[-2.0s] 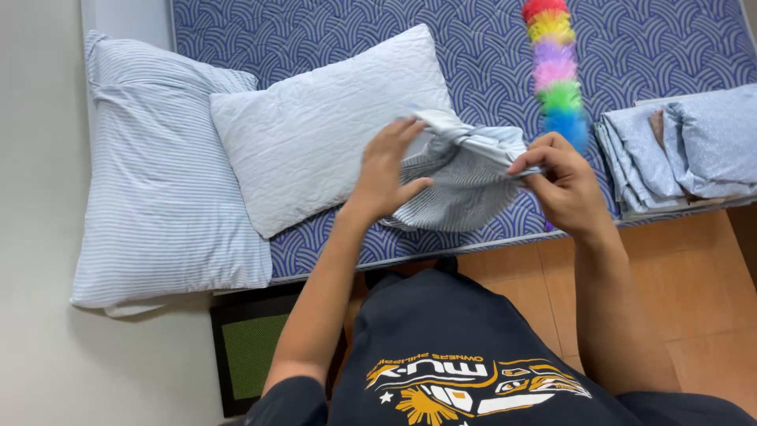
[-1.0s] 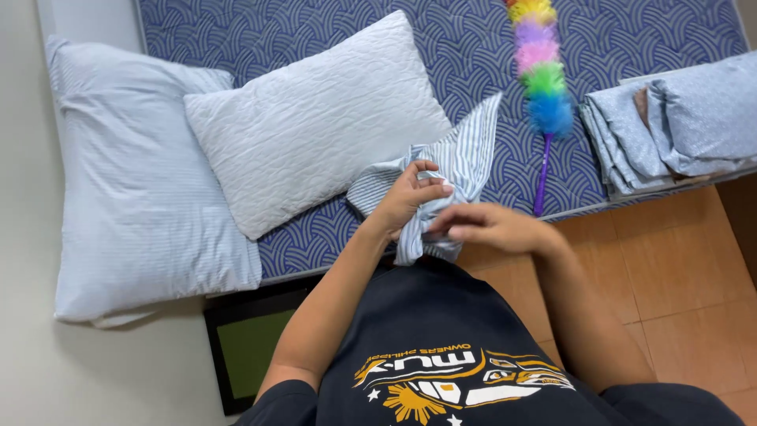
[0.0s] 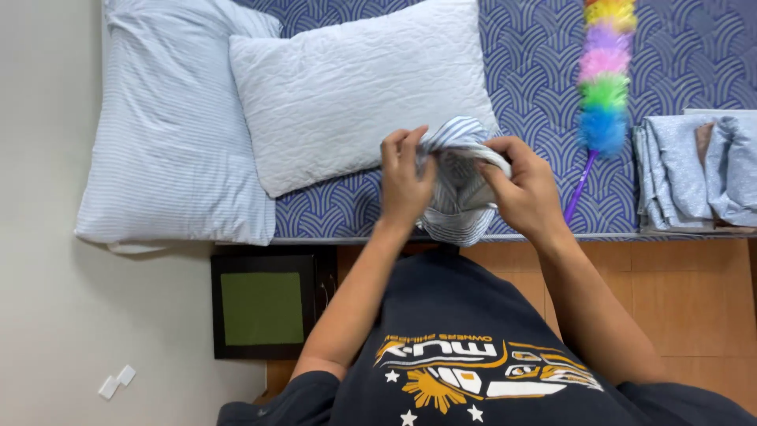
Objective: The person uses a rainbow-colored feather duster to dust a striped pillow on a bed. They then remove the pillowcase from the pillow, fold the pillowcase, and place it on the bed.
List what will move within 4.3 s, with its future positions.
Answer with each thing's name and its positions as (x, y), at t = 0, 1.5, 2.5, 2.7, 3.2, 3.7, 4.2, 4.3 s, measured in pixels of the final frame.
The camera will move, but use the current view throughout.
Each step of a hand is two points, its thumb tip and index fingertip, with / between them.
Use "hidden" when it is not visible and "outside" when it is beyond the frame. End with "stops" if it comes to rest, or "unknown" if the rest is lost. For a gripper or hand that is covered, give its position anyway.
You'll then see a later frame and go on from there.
blue-and-white striped pillowcase: (458, 178) (457, 163) (418, 200) (416, 209) (445, 191) (438, 176) (468, 168) (461, 168)
left hand: (438, 161)/(426, 131) (427, 169)/(404, 149) (423, 202)/(432, 173) (401, 204)/(407, 181) (382, 161)/(409, 158) (318, 144)/(338, 142) (397, 155)/(385, 127) (473, 185)/(459, 135)
right hand: (478, 163)/(479, 150) (494, 148)/(476, 159) (434, 225)/(443, 179) (448, 191)/(446, 184) (528, 125)/(546, 112) (543, 141)/(550, 162) (552, 131)/(536, 124) (499, 148)/(492, 140)

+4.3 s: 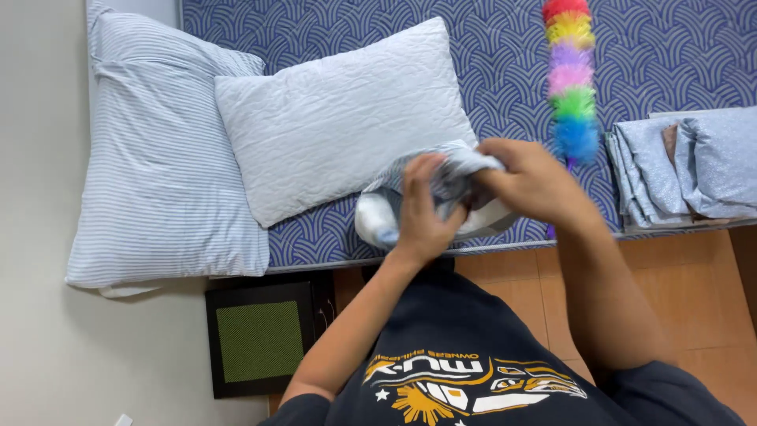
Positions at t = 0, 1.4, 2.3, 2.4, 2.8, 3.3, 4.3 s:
blue-and-white striped pillowcase: (447, 187) (392, 169) (472, 182) (467, 175) (471, 173) (486, 204) (429, 208)
left hand: (460, 202)/(442, 157) (336, 114)/(371, 113) (457, 158)/(458, 148) (420, 127)/(438, 140) (418, 155)/(413, 115) (487, 202)/(490, 177) (443, 209)/(426, 188)
right hand: (481, 166)/(473, 159) (410, 221)/(405, 205) (502, 153)/(520, 133) (519, 141)/(541, 133) (575, 123)/(608, 149) (513, 173)/(537, 184) (459, 197)/(466, 174)

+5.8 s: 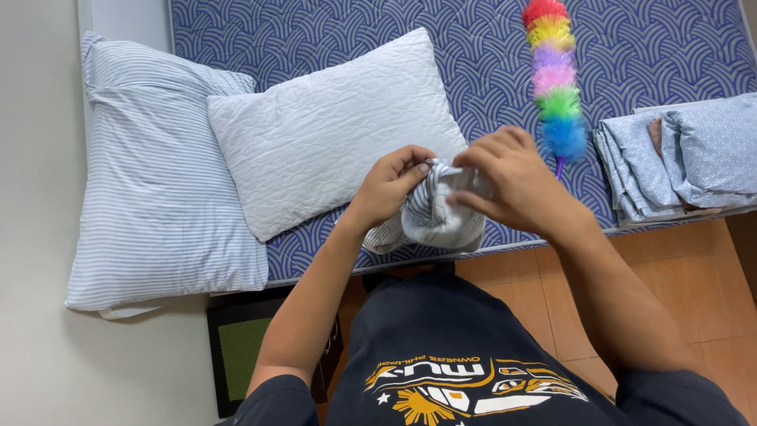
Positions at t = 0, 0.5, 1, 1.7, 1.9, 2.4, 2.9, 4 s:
blue-and-white striped pillowcase: (435, 208) (448, 201) (457, 204) (419, 175) (466, 162) (440, 243) outside (430, 134)
left hand: (427, 167)/(439, 163) (430, 166)/(434, 155) (435, 152)/(446, 153) (331, 152)/(320, 142) (330, 145)/(316, 130) (355, 201)/(345, 193) outside (372, 201)/(366, 199)
right hand: (454, 190)/(464, 168) (475, 176)/(469, 164) (507, 168)/(500, 165) (595, 125)/(582, 128) (676, 99)/(666, 99) (554, 155)/(556, 145) outside (539, 244)/(529, 223)

